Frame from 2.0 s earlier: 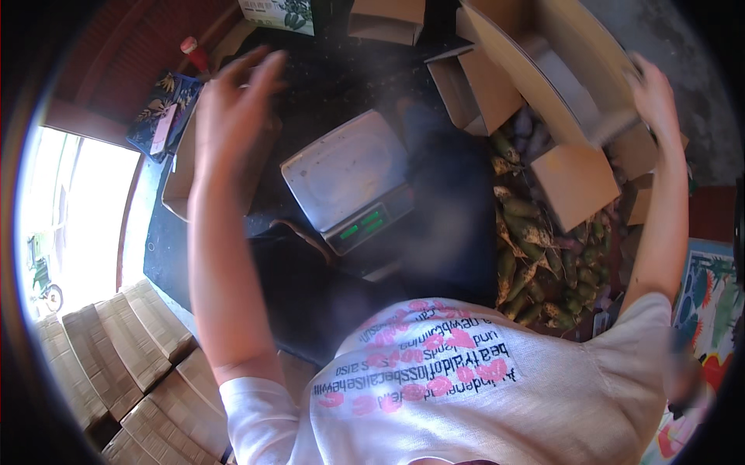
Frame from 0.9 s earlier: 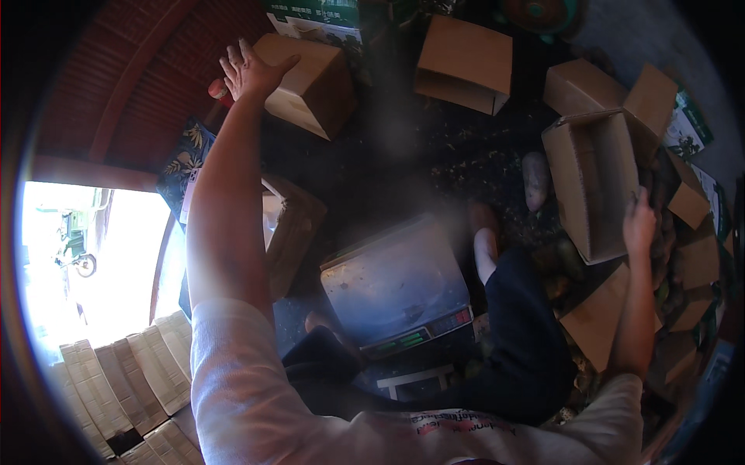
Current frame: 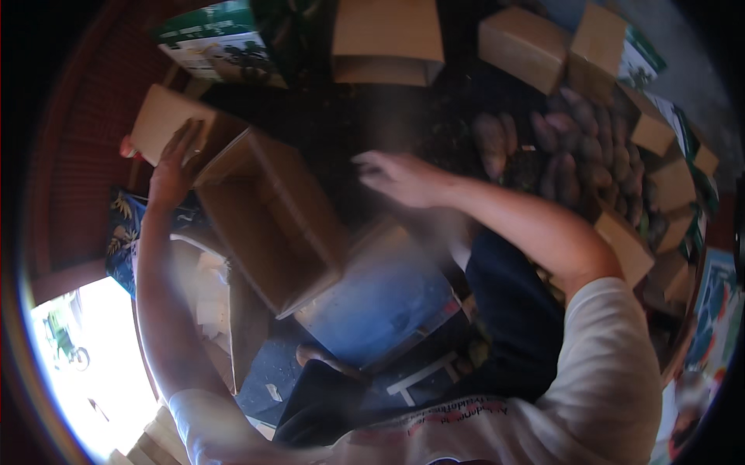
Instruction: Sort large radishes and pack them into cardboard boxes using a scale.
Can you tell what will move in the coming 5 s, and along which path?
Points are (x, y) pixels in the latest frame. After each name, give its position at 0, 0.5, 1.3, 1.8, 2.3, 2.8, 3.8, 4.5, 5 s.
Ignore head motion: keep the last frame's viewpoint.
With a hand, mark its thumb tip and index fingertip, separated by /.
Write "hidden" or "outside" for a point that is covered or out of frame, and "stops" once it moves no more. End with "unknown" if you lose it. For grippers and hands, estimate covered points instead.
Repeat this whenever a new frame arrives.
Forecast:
brown cardboard box: (177, 128) (188, 141) stops
brown cardboard box: (270, 221) (270, 221) (270, 221) (296, 198) (283, 150) (257, 162) stops
brown cardboard box: (624, 246) (610, 269) (657, 254) (619, 229) (562, 259) (382, 364) (346, 369) (376, 352) (376, 352)
clear plastic bag: hidden hidden hidden hidden hidden hidden (225, 281) (220, 289) (271, 157)
left hand: (193, 155)/(196, 123) (208, 248)/(208, 217) (250, 392)/(214, 357) (316, 293)/(323, 282) (240, 210)/(247, 180) (201, 409)/(184, 399) (235, 306)/(223, 301) (188, 336)/(182, 329) (211, 317)/(191, 297)
right hand: (364, 180)/(361, 162) (608, 233)/(619, 212) (695, 274)/(707, 251) (675, 288)/(674, 276) (630, 317)/(618, 319) (423, 403)/(402, 406) (307, 396)/(279, 391) (192, 346)/(172, 339) (260, 157)/(267, 154)

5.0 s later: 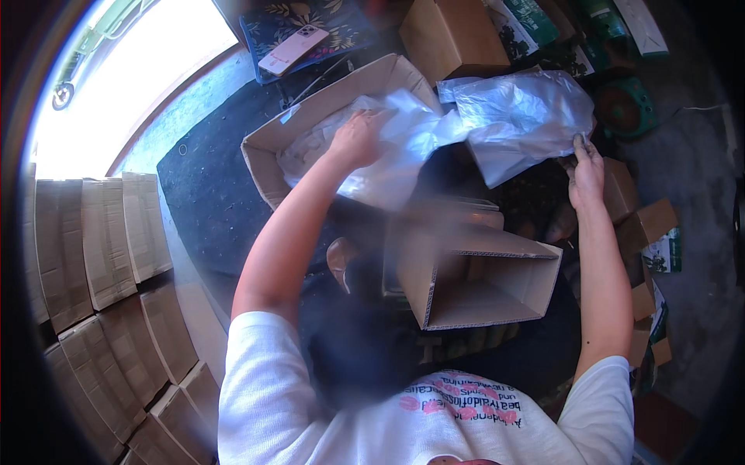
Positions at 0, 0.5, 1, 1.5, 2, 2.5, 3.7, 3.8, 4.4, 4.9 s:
clear plastic bag: (518, 119) (559, 140) (590, 166) (523, 168) (516, 155) (579, 185) (518, 180) (515, 179) (498, 200) (540, 219)
left hand: (395, 141)/(391, 112) (372, 105)/(377, 95) (587, 134)/(590, 148) (569, 183)/(582, 156) (674, 186)/(661, 88) (641, 254)/(626, 225) (570, 179)/(586, 161) (537, 166)/(526, 126) (546, 275)/(547, 270) (469, 266)/(464, 251)
right hand: (578, 133)/(571, 131) (620, 151)/(615, 145) (645, 208)/(642, 196) (607, 260)/(623, 238) (696, 228)/(690, 209) (722, 176)/(728, 168) (577, 274)/(574, 267) (573, 274)/(567, 275) (566, 290)/(570, 289) (671, 249)/(665, 250)

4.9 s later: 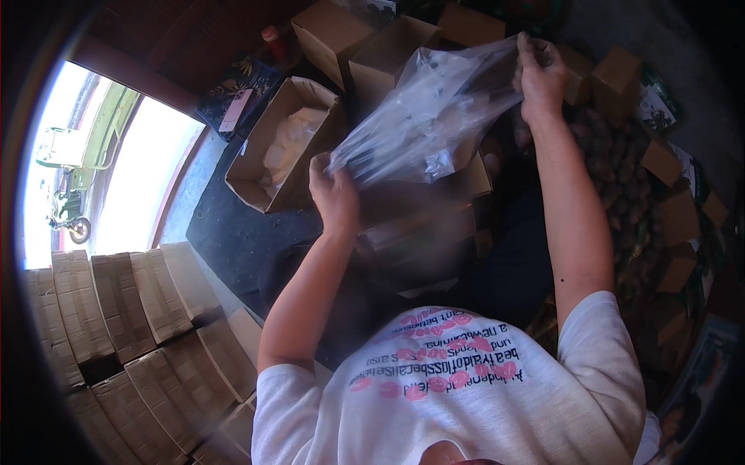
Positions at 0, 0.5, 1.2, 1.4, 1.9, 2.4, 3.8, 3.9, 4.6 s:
clear plastic bag: (428, 114) (434, 116) (419, 200) (418, 210) (424, 190) (412, 169) (419, 179) (415, 184) (411, 179)
left hand: (344, 166)/(341, 159) (404, 109)/(379, 103) (390, 192)/(408, 178) (392, 192)/(396, 193) (395, 196)/(407, 191) (322, 166)/(330, 160) (376, 238)/(382, 225) (368, 263)/(377, 253) (394, 160)/(406, 137)
right hand: (517, 34)/(521, 42) outside (451, 166)/(428, 162) (440, 178)/(430, 178) (467, 169)/(460, 165) (490, 118)/(486, 126) (508, 212)/(503, 203) (499, 215)/(493, 204) (409, 201)/(394, 196)

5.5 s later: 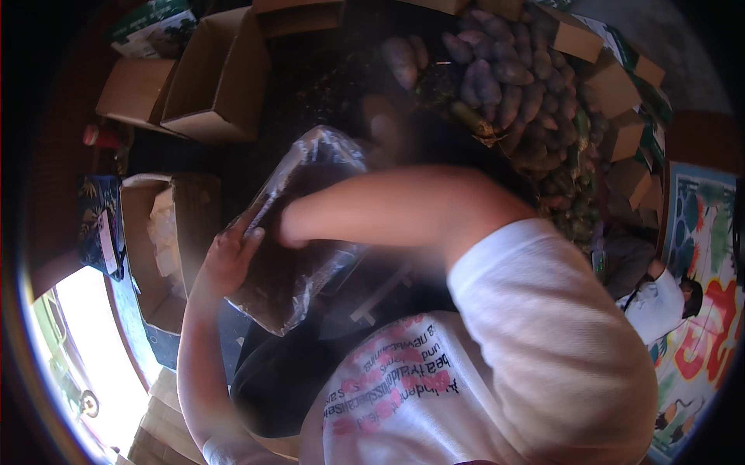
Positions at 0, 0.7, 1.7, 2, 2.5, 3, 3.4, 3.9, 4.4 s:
clear plastic bag: (298, 230) (307, 225) (265, 207) (261, 208) (263, 209) (323, 217) (330, 214) stops
muddy green radish: hidden hidden (520, 215) (520, 215) (520, 215) (520, 215) (520, 215) (515, 198) (527, 202)
left hand: (258, 237)/(257, 211) (325, 277)/(321, 244) (285, 262)/(275, 236) (281, 264)/(264, 240) (283, 263)/(265, 238) (311, 274)/(280, 247) (377, 262)/(353, 234) (389, 264)/(373, 239) (568, 188)/(584, 150)
right hand: (301, 243)/(292, 240) (528, 228)/(529, 219) (495, 270)/(504, 260) (493, 275)/(503, 263) (511, 262)/(517, 248) (507, 215)/(515, 193) (509, 234)/(516, 212) (516, 204)/(525, 190) (533, 221)/(540, 214)

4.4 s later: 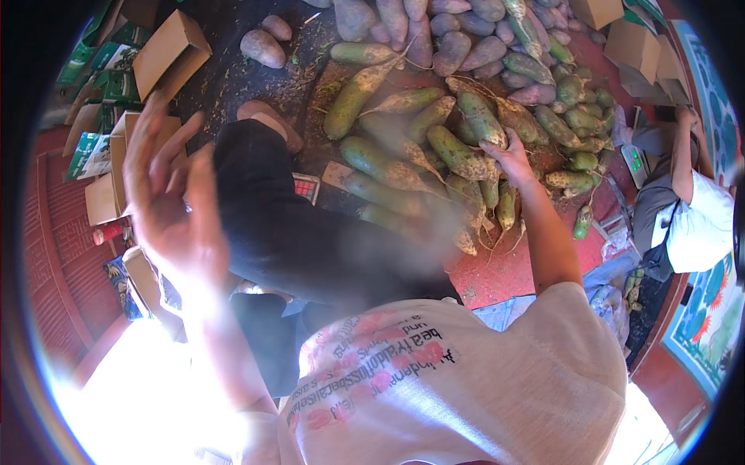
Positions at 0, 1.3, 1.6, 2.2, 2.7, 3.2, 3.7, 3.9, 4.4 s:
brown cardboard box: (185, 248) (185, 248) (185, 248) (185, 248) (185, 248) (185, 248) (185, 248) (185, 248) (193, 261)
clear plastic bag: (188, 233) (188, 233) (188, 233) (188, 233) (188, 233) (188, 233) (188, 233) (188, 233) (197, 254)
thick green radish: (363, 53) (357, 51) (357, 53) (399, 36) (430, 117) (421, 116) (445, 74) outside (189, 261)
left hand: (191, 157)/(151, 115) (126, 238)/(109, 233) (130, 254)/(116, 251) (129, 142)/(123, 120) (391, 57)/(397, 58) (367, 72)/(386, 71) (298, 51)/(274, 41) (101, 135)/(98, 117) (169, 259)/(163, 237)
right hand: (484, 142)/(504, 128) (381, 77)/(370, 54) (369, 64)/(368, 40) (401, 36)/(394, 28) (457, 91)/(407, 120) (435, 151)/(422, 100) (435, 96)/(459, 63) (393, 43)/outside (182, 265)/(169, 251)

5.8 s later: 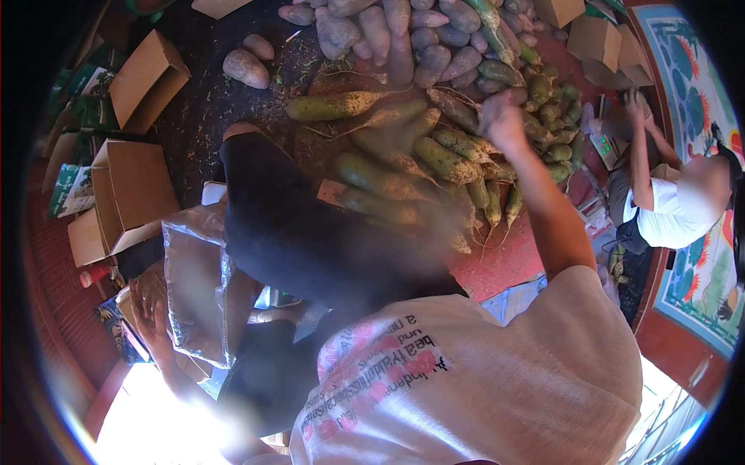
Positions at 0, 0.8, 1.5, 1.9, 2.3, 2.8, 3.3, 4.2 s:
brown cardboard box: (209, 282) (209, 282) (209, 282) (209, 282) (209, 282) (209, 282) (209, 282) (225, 293)
clear plastic bag: (200, 282) (200, 282) (200, 282) (200, 282) (200, 282) (200, 282) (200, 282) (216, 300)
long green radish: (490, 23) (478, 2) outside (438, 66) (445, 136) (417, 128) (374, 89) hidden
left hand: (159, 302)/(136, 283) (157, 354)/(129, 326) (90, 294)/(78, 286) (397, 46)/(360, 27) (432, 136)/(418, 67) (355, 74)/(370, 66) (327, 92)/(294, 56) (184, 315)/(177, 301)
right hand: (484, 106)/(480, 111) (481, 17)/(498, 16) (480, 19)/(472, 30) (474, 94)/(446, 114) (478, 119)/(421, 132) (424, 146)/(461, 93) (433, 112)/(427, 69) (233, 284)/(219, 280)

